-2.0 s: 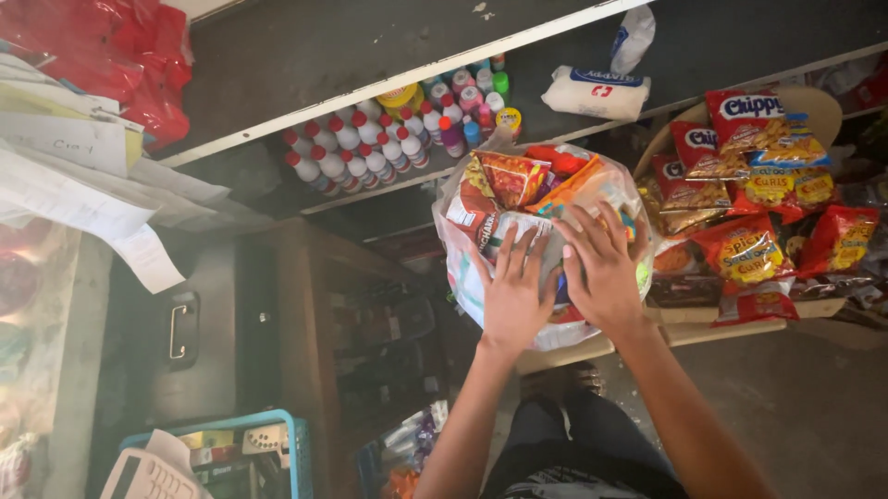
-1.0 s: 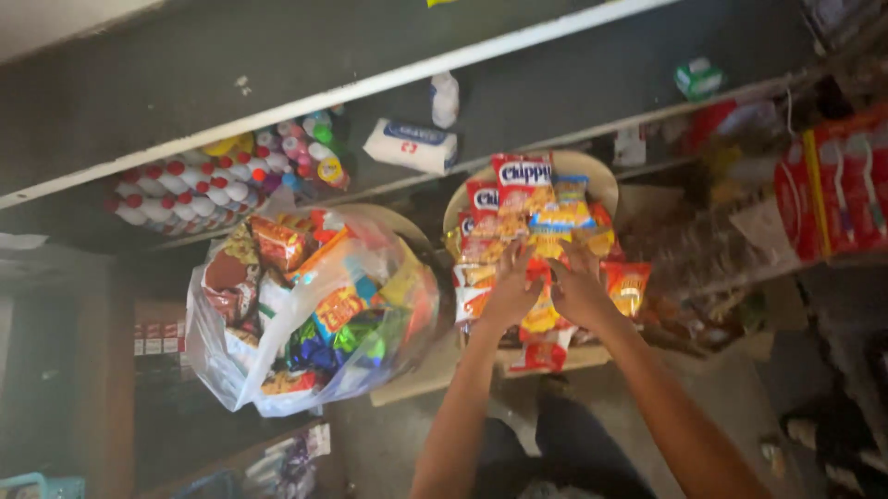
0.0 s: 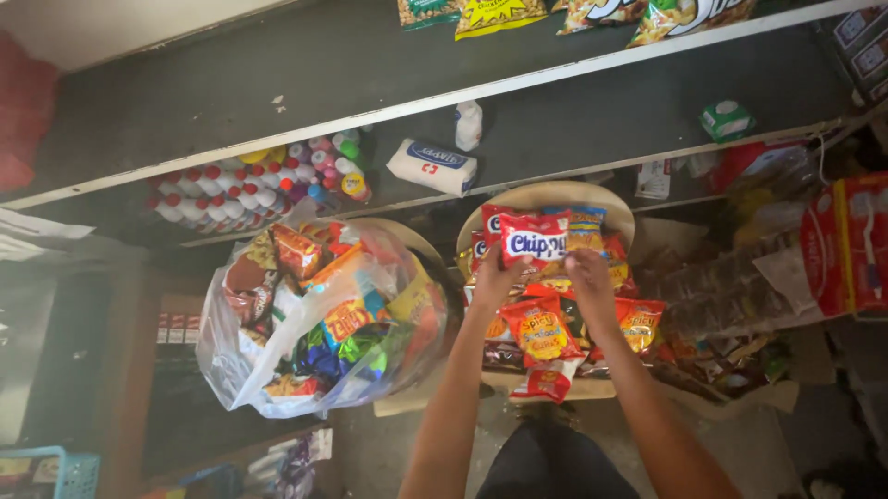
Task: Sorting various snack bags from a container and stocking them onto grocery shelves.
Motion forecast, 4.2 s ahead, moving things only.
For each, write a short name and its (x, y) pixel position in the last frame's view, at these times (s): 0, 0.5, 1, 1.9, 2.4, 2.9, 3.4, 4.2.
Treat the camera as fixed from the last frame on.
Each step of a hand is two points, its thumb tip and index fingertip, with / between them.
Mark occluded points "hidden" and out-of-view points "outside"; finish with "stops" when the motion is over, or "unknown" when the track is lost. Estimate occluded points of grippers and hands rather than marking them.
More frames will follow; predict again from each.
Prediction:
red Chippy snack bag: (534, 249) (583, 189) outside outside outside outside outside outside
left hand: (529, 258)/(513, 244) (565, 209)/(545, 168) outside outside outside outside outside outside
right hand: (568, 265)/(574, 252) (600, 191)/(612, 169) outside outside outside outside outside outside

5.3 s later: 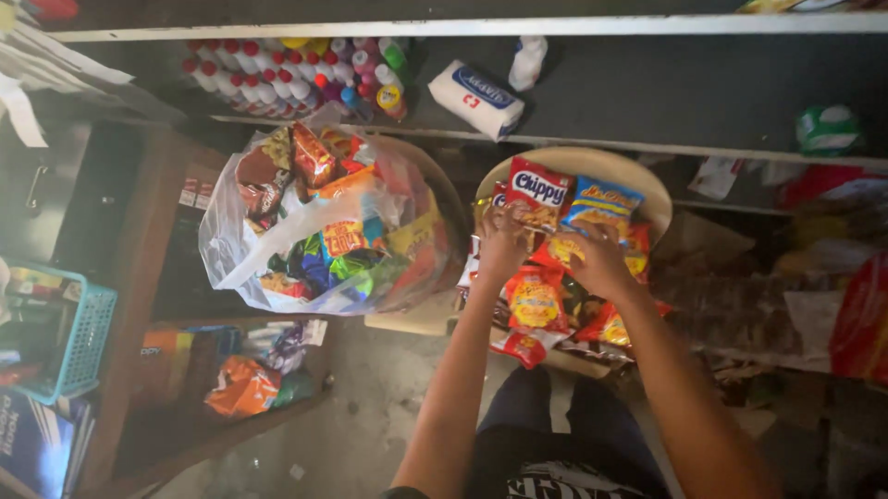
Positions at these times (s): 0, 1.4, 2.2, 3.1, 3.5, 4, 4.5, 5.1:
red Chippy snack bag: (536, 195) (645, 71) outside outside outside outside hidden hidden
left hand: (522, 238)/(511, 203) (619, 93)/(602, 84) outside outside outside outside outside (653, 116)/(663, 63)
right hand: (570, 259)/(556, 237) (658, 100)/(662, 83) outside outside outside outside unknown

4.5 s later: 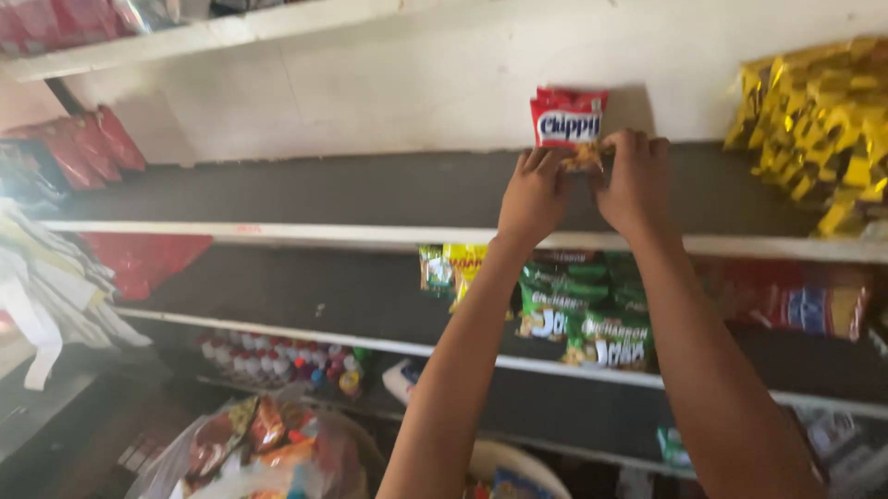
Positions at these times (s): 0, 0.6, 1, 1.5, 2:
red Chippy snack bag: (401, 475) (401, 475) (449, 498) outside outside
left hand: (562, 173)/(572, 153) (506, 431)/(506, 398) outside/(434, 491) outside outside
right hand: (595, 168)/(609, 145) (519, 415)/(516, 402) outside outside outside/(492, 496)

